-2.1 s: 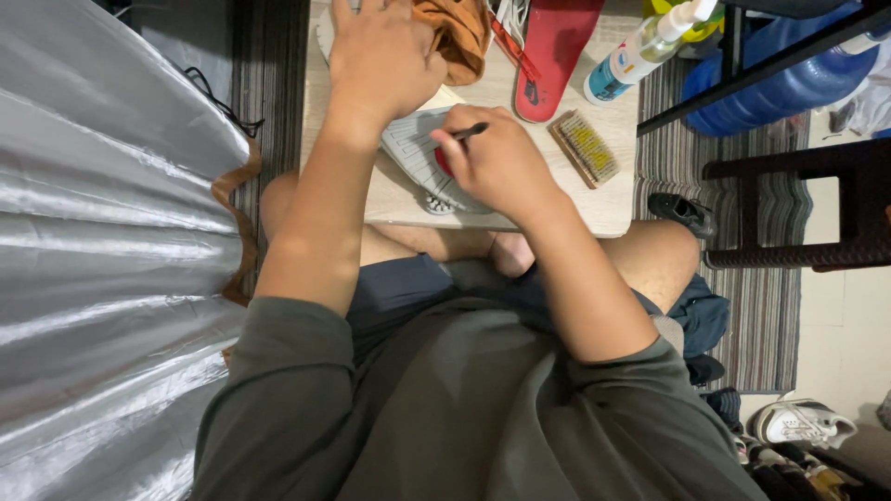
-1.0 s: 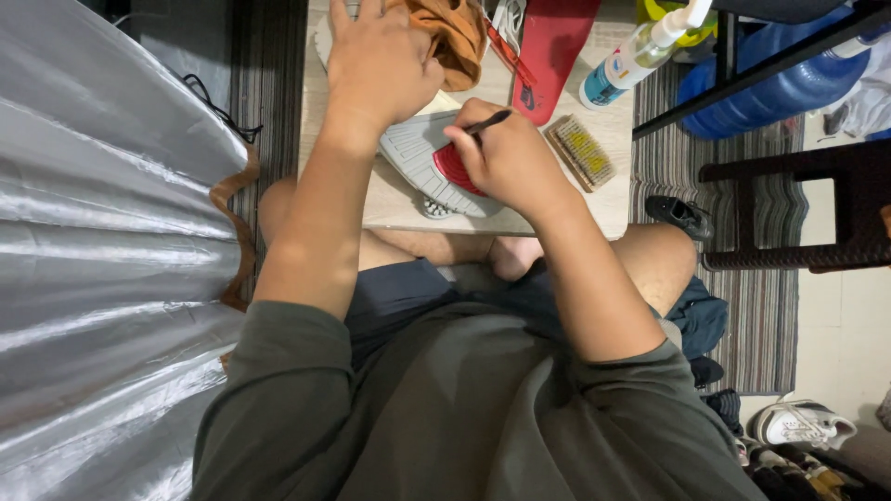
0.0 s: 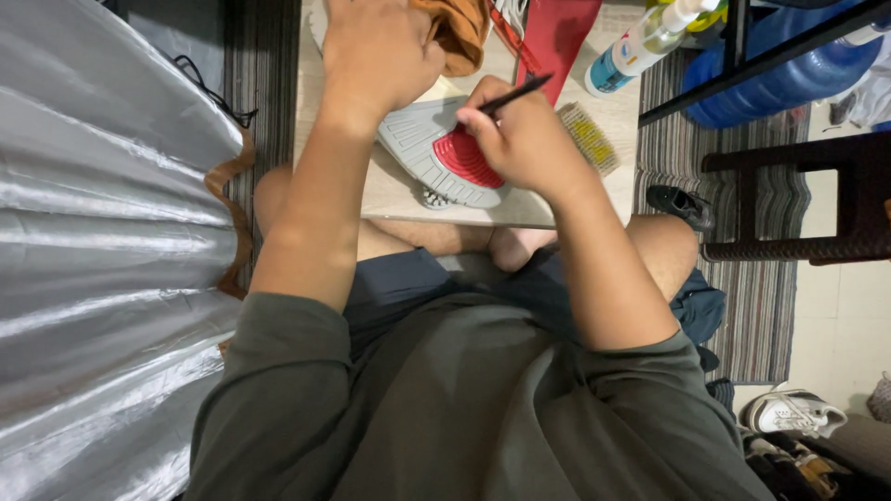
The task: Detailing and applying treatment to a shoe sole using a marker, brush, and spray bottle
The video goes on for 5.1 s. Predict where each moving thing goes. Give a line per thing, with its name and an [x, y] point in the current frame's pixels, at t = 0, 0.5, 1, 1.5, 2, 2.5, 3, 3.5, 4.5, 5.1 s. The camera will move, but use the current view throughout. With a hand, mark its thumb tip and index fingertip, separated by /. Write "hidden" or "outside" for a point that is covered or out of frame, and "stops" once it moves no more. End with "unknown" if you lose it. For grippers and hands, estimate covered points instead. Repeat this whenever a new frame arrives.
thin black pen-like detailing tool: [501, 100] [495, 107] [483, 115] [480, 105] [471, 117] [471, 97] [475, 119] [473, 125] [466, 114] [447, 111]
right hand: [462, 112]/[468, 120] [458, 116]/[465, 121] [451, 121]/[464, 124] [441, 120]/[459, 122] [454, 117]/[466, 123] [453, 109]/[463, 108] [441, 124]/[459, 131] [443, 124]/[467, 133] [441, 118]/[462, 122] [421, 123]/[437, 128]

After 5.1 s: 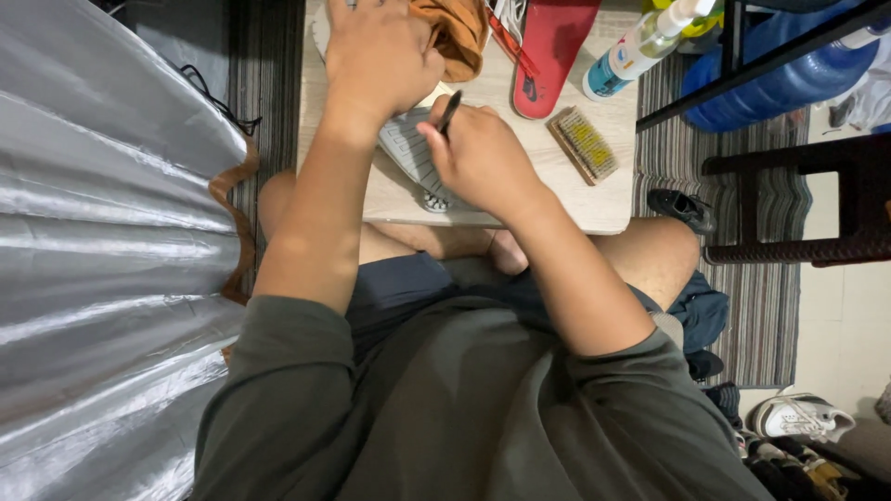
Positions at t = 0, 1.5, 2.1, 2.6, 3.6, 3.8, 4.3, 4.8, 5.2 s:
thin black pen-like detailing tool: [447, 116] [465, 158] [460, 141] [471, 124] [452, 143] [467, 114] [463, 106] [479, 111] [490, 104]
right hand: [422, 127]/[437, 132] [433, 142]/[447, 155] [431, 139]/[444, 147] [434, 130]/[444, 141] [424, 141]/[442, 148] [441, 123]/[456, 124] [445, 119]/[459, 123] [455, 114]/[466, 120] [453, 121]/[463, 121]

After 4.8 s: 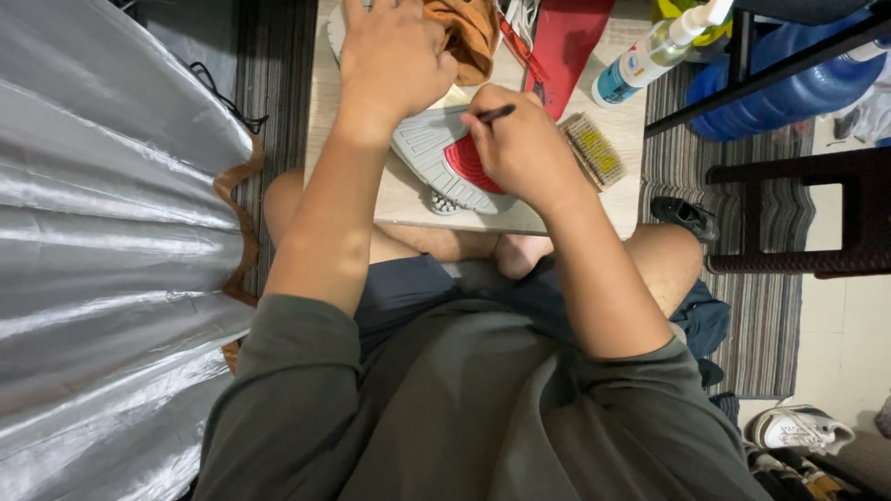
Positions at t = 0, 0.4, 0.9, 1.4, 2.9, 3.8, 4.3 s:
thin black pen-like detailing tool: [491, 114] [502, 108] [512, 104] [497, 102] [547, 96] [528, 110] [521, 109]
right hand: [467, 117]/[477, 123] [465, 124]/[475, 124] [483, 108]/[475, 120] [472, 111]/[476, 117] [515, 99]/[518, 97] [509, 103]/[504, 119] [503, 106]/[503, 115]

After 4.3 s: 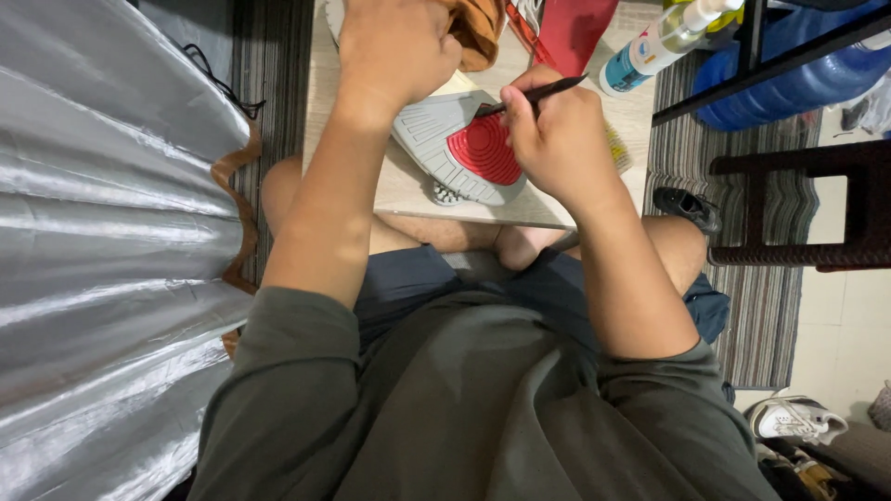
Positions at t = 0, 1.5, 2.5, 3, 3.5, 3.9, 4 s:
thin black pen-like detailing tool: [530, 96] [498, 75] [513, 61] [511, 78] [509, 91] [516, 103] [515, 108]
right hand: [511, 92]/[511, 102] [478, 84]/[496, 87] [485, 76]/[512, 80] [478, 94]/[498, 96] [480, 107]/[495, 105] [491, 109]/[495, 112] [491, 115]/[492, 118]

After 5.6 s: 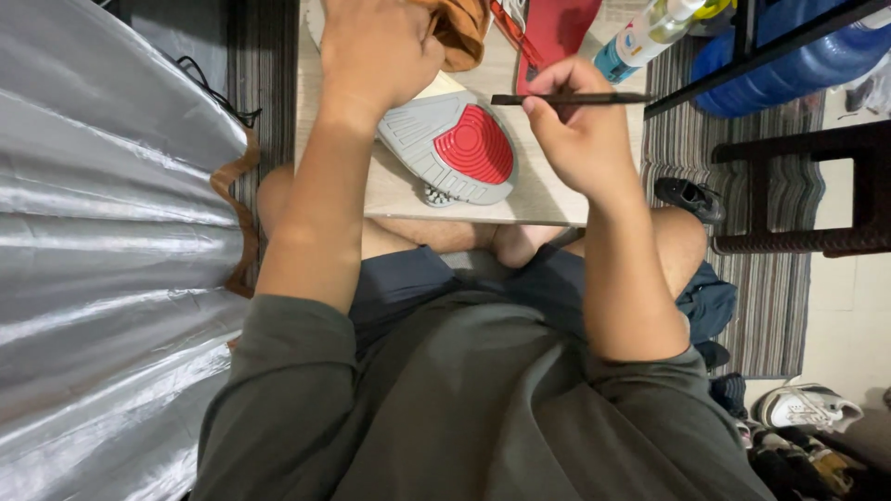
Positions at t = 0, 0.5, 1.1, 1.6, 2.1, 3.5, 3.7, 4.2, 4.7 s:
thin black pen-like detailing tool: [568, 99] [520, 117] [488, 91] [454, 121] [467, 99] [469, 129] [486, 151] [476, 136] [489, 182]
right hand: [531, 99]/[534, 91] [484, 118]/[483, 122] [463, 108]/[469, 105] [435, 131]/[449, 131] [439, 120]/[449, 118] [442, 143]/[448, 147] [461, 157]/[464, 165] [446, 147]/[445, 152] [472, 184]/[477, 185]

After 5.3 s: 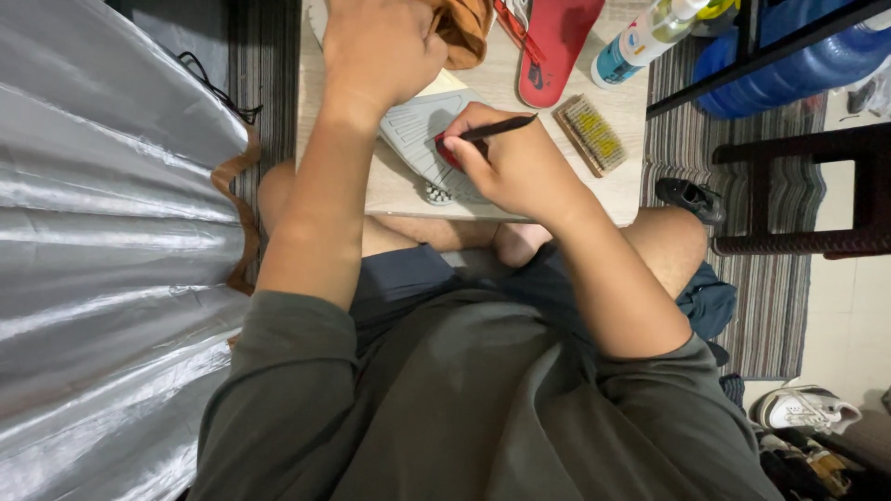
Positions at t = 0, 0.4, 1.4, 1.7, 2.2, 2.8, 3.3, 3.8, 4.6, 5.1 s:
thin black pen-like detailing tool: [490, 129] [496, 100] [455, 130] [475, 115] [480, 110] [456, 136] [491, 99] [503, 77] [516, 70] [488, 96]
right hand: [451, 141]/[450, 145] [458, 118]/[467, 121] [429, 135]/[446, 135] [453, 118]/[464, 121] [456, 116]/[468, 119] [431, 135]/[449, 140] [469, 102]/[479, 104] [470, 94]/[486, 93] [483, 88]/[502, 87] [464, 102]/[479, 110]

